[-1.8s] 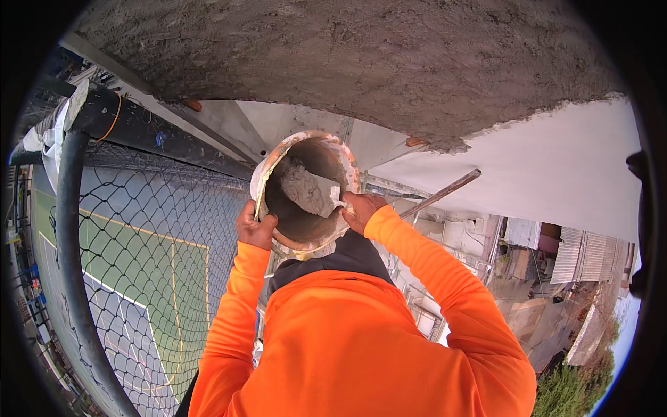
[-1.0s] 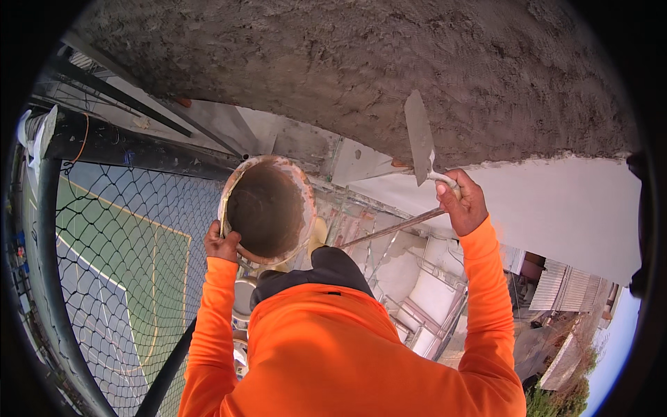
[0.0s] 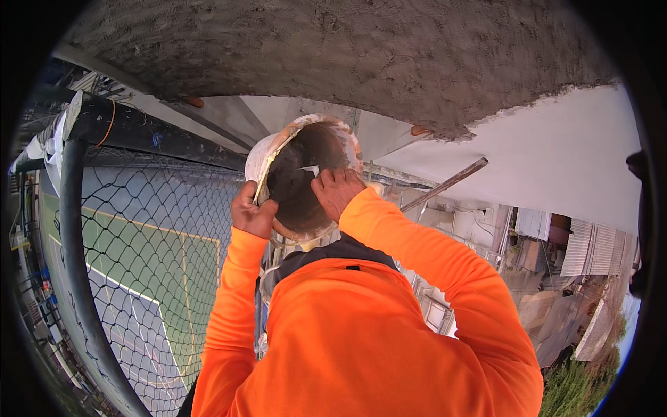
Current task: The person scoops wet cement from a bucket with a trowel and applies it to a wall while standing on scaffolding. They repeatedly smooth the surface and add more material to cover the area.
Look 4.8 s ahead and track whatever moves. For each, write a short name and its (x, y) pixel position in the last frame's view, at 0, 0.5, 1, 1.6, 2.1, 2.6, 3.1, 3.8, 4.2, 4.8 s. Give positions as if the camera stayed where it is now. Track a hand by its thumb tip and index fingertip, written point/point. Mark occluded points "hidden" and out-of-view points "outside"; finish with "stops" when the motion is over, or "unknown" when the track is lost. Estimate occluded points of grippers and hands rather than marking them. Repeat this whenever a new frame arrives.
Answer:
steel trowel: (305, 174) (318, 159) (325, 187) (343, 187) (374, 130) (390, 101) (432, 86) (424, 86) (403, 117) (408, 106)
worn white and orange bucket: (305, 176) (307, 179) (324, 179) (272, 202) (281, 199) (289, 195) (289, 193) (275, 209) (288, 208) (292, 200)
left hand: (273, 202)/(268, 199) (277, 203)/(267, 203) (302, 207)/(291, 205) (254, 232)/(249, 234) (257, 232)/(253, 230) (264, 222)/(261, 218) (261, 224)/(258, 220) (251, 239)/(247, 235) (264, 240)/(259, 238) (268, 229)/(264, 228)
right hand: (322, 194)/(324, 184) (332, 189)/(333, 181) (342, 208)/(342, 197) (388, 188)/(388, 189) (396, 137)/(399, 131) (414, 108)/(416, 103) (459, 106)/(462, 100) (440, 111)/(441, 109) (423, 121)/(420, 116) (431, 116)/(434, 111)

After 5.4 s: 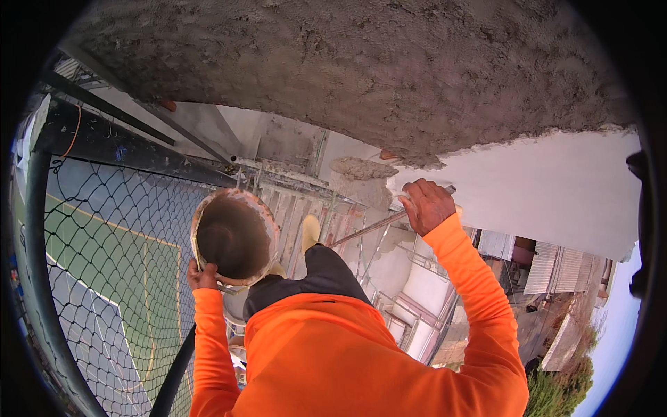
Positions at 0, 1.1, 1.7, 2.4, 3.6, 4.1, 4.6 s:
steel trowel: (369, 182) (279, 188) (230, 209) (243, 245) (331, 197) (364, 223) (316, 217)
worn white and orange bucket: (235, 237) (252, 213) (233, 238) (236, 248) (245, 233) (303, 126) hidden
left hand: (211, 266)/(207, 261) (212, 247)/(208, 235) (203, 269)/(198, 267) (218, 271)/(209, 272) (243, 257)/(239, 259) (309, 167)/(297, 173) (266, 320)/(260, 321)
right hand: (405, 200)/(410, 193) (307, 230)/(307, 210) (265, 224)/(260, 208) (257, 267)/(257, 250) (347, 216)/(349, 214) (371, 240)/(374, 237) (330, 232)/(334, 227)

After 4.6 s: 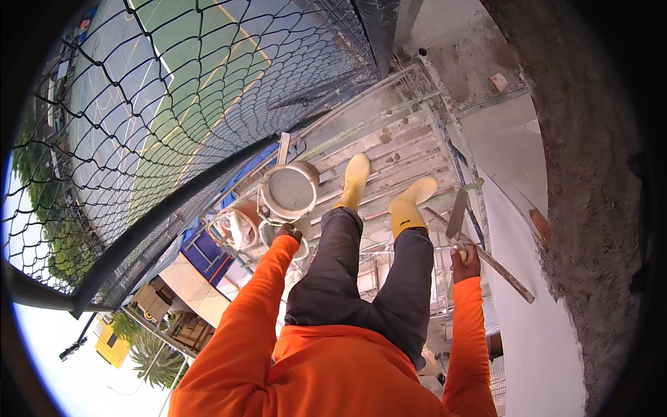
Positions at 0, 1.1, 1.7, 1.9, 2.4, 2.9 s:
steel trowel: (456, 219) (377, 167) (388, 175) (425, 185) (434, 199) (447, 152)
beige bucket of wet cement: (290, 189) (287, 197) (292, 185) (304, 176) (403, 142) (425, 148)
left hand: (299, 233)/(293, 226) (250, 200)/(248, 200) (264, 199)/(265, 209) (279, 189)/(275, 198) (388, 166)/(386, 165) (367, 151)/(356, 134)
right hand: (452, 250)/(458, 247) (377, 192)/(387, 190) (383, 205)/(389, 204) (415, 215)/(419, 212) (424, 229)/(426, 228) (444, 168)/(440, 170)

